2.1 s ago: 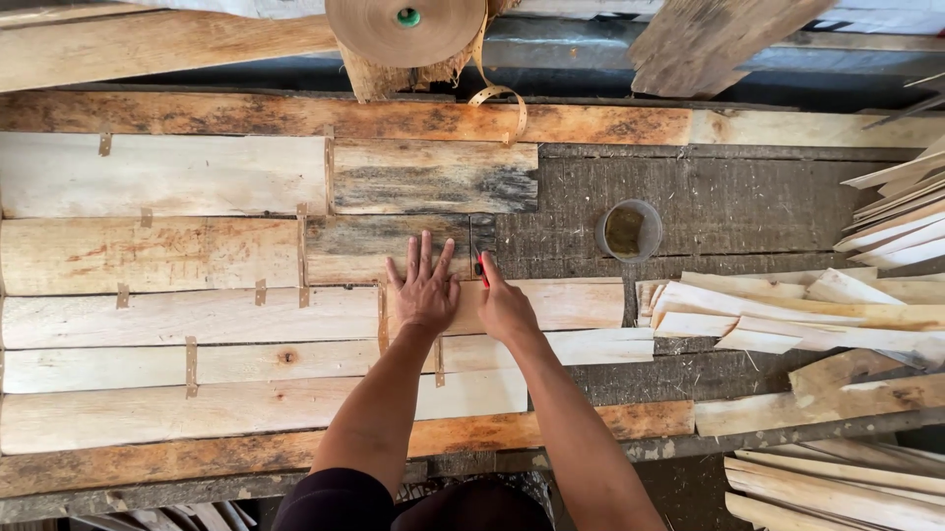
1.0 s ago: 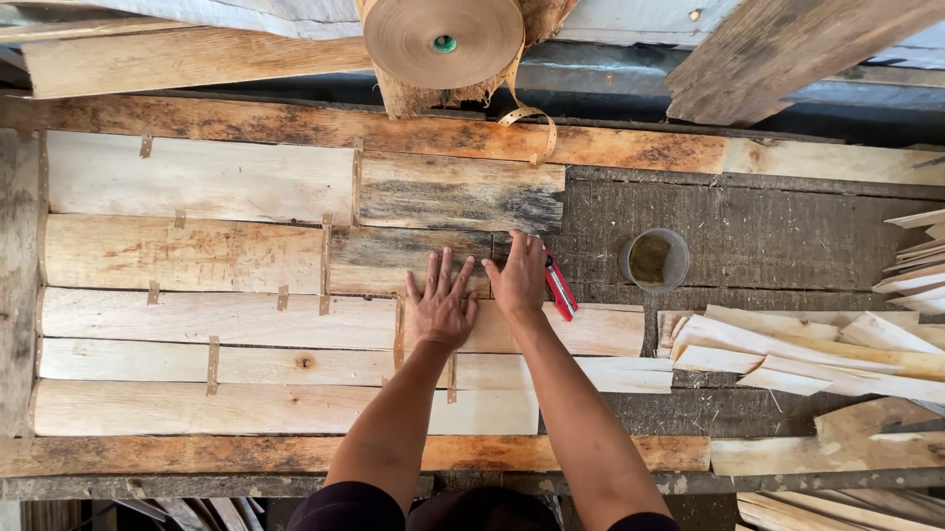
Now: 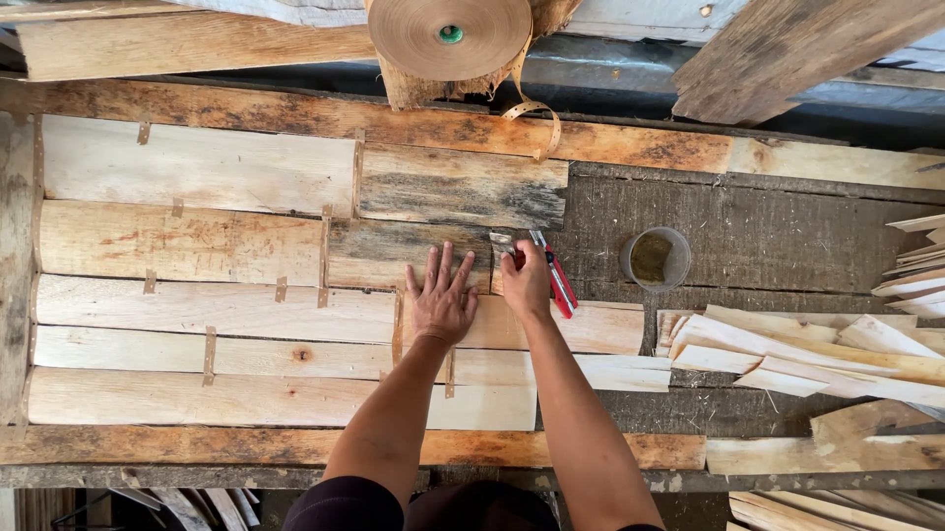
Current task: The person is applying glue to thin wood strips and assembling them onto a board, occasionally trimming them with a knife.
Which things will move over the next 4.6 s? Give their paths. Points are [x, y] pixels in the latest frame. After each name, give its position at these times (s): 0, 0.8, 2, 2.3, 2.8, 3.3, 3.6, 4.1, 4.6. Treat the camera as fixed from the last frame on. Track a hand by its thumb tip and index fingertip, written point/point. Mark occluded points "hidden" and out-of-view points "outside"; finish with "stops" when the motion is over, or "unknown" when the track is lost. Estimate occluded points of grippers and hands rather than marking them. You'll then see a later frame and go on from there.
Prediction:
small dark-stained veneer offcut: [502, 258] [482, 256] [480, 256] [498, 266] [488, 394] hidden hidden hidden hidden
left hand: [473, 288]/[471, 251] [475, 289]/[458, 251] [471, 291]/[462, 251] [472, 290]/[461, 251] [448, 347]/[457, 314] [448, 401]/[454, 376] [491, 412]/[496, 389] [483, 326]/[482, 299] [487, 231]/[488, 194]
right hand: [504, 253]/[514, 247] [502, 239]/[508, 230] [479, 261]/[495, 240] [496, 267]/[506, 264] [489, 391]/[496, 383] [476, 463]/[482, 451] [495, 422]/[496, 409] [555, 320]/[564, 302] [542, 292]/[563, 268]

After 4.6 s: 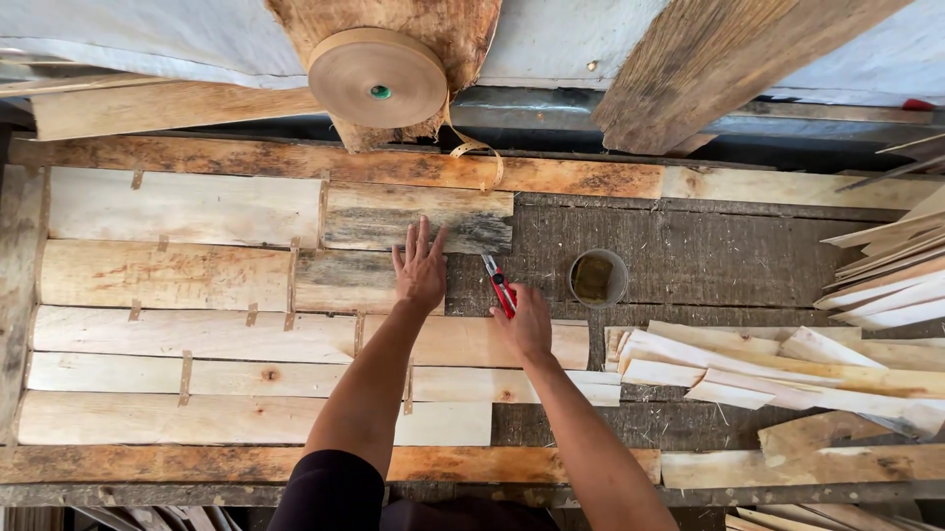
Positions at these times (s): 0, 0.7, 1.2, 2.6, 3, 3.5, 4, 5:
red utility knife: [501, 289] [513, 284] [521, 281] [483, 245] [471, 216] [466, 216] [464, 217] hidden
right hand: [494, 311]/[512, 288] [514, 300]/[524, 280] [519, 291]/[525, 280] [482, 262]/[498, 229] [469, 246]/[480, 205] [462, 242]/[478, 200] [459, 243]/[477, 204] [457, 255]/[477, 216]

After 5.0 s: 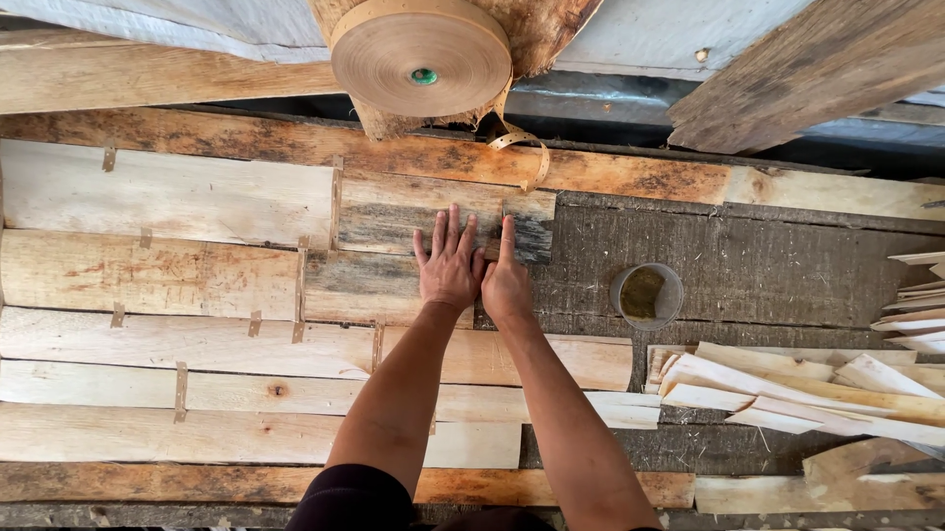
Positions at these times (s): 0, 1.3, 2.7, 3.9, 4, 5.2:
red utility knife: hidden hidden [511, 240] [506, 209] [506, 208] [501, 251]
right hand: [492, 263]/[517, 220] [490, 275]/[515, 234] [505, 264]/[526, 227] [504, 231]/[525, 193] [504, 233]/[524, 193] [499, 280]/[517, 234]

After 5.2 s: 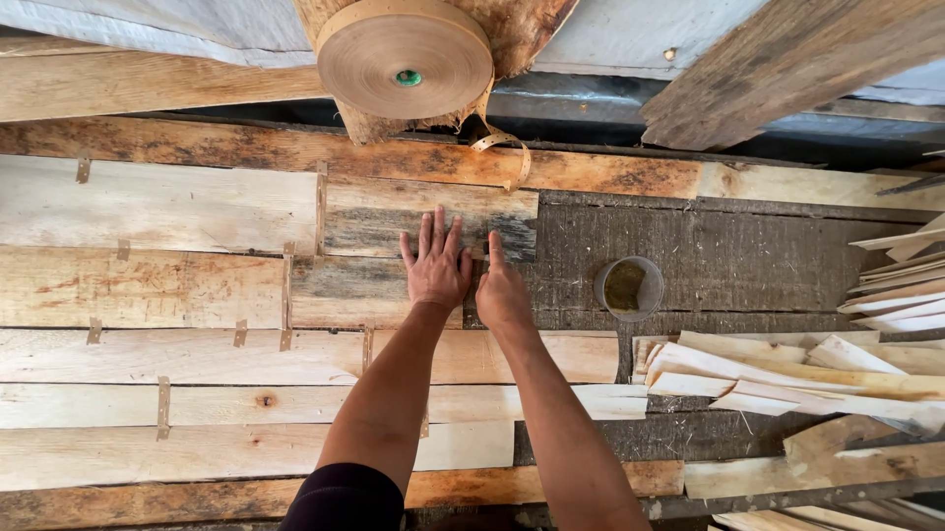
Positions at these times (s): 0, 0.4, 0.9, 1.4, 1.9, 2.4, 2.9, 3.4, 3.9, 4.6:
red utility knife: [486, 249] [487, 285] [496, 240] [490, 216] [489, 220] [487, 244] [487, 292] [495, 265] [490, 209] [487, 212]
right hand: [485, 277]/[501, 232] [486, 311]/[502, 268] [494, 264]/[510, 222] [490, 240]/[503, 199] [487, 243]/[504, 204] [486, 267]/[503, 224] [486, 324]/[499, 275] [497, 290]/[507, 249] [491, 233]/[504, 193] [489, 230]/[503, 191]

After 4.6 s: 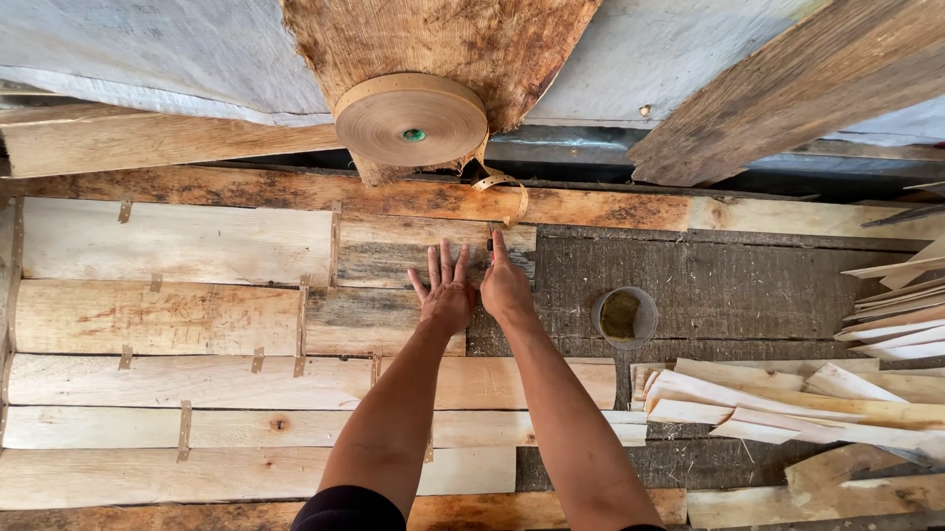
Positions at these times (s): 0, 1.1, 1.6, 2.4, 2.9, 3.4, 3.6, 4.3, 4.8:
red utility knife: [490, 245] hidden [495, 264] hidden hidden [498, 280] [496, 266] [493, 296] [490, 317]
right hand: [492, 261]/[505, 226] [491, 347]/[499, 304] [496, 281]/[506, 245] [491, 317]/[499, 274] [496, 350]/[500, 306] [500, 299]/[510, 264] [498, 285]/[508, 250] [491, 324]/[500, 284] [492, 342]/[500, 301]

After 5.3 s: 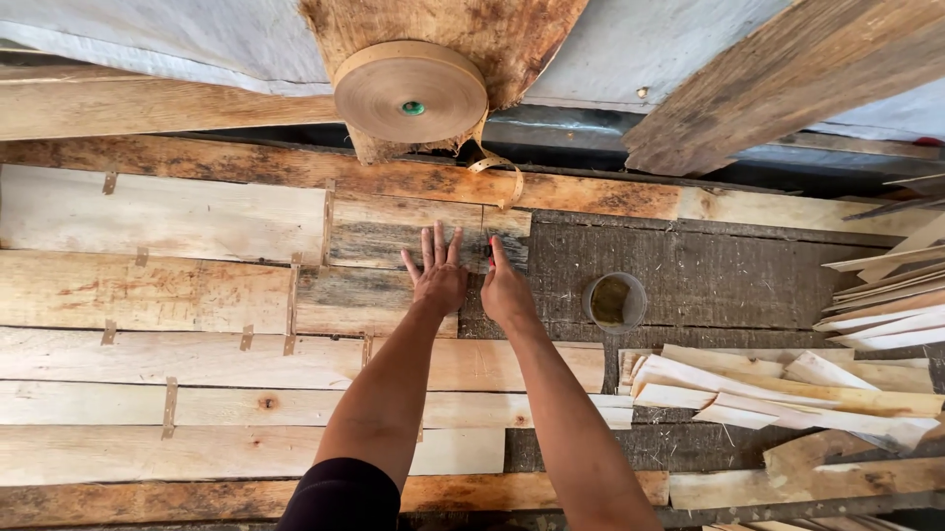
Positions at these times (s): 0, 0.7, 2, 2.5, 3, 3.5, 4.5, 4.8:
red utility knife: [490, 252] [481, 302] [510, 340] stops
wider tan and black veneer offcut: [509, 240] [509, 240] [504, 240] [535, 299] [541, 376] [535, 445] hidden hidden
left hand: [465, 269]/[457, 228] [461, 268]/[458, 226] [461, 265]/[455, 226] [447, 259]/[449, 236] [535, 386]/[529, 364] [514, 442]/[521, 427] [478, 511]/[476, 498] [523, 495]/[518, 484]
right hand: [490, 271]/[500, 233] [485, 330]/[492, 289] [515, 263]/[526, 260] [551, 317]/[552, 307] [543, 370]/[540, 365] [532, 416]/[528, 396] [536, 515]/[530, 502] [584, 493]/[577, 481]

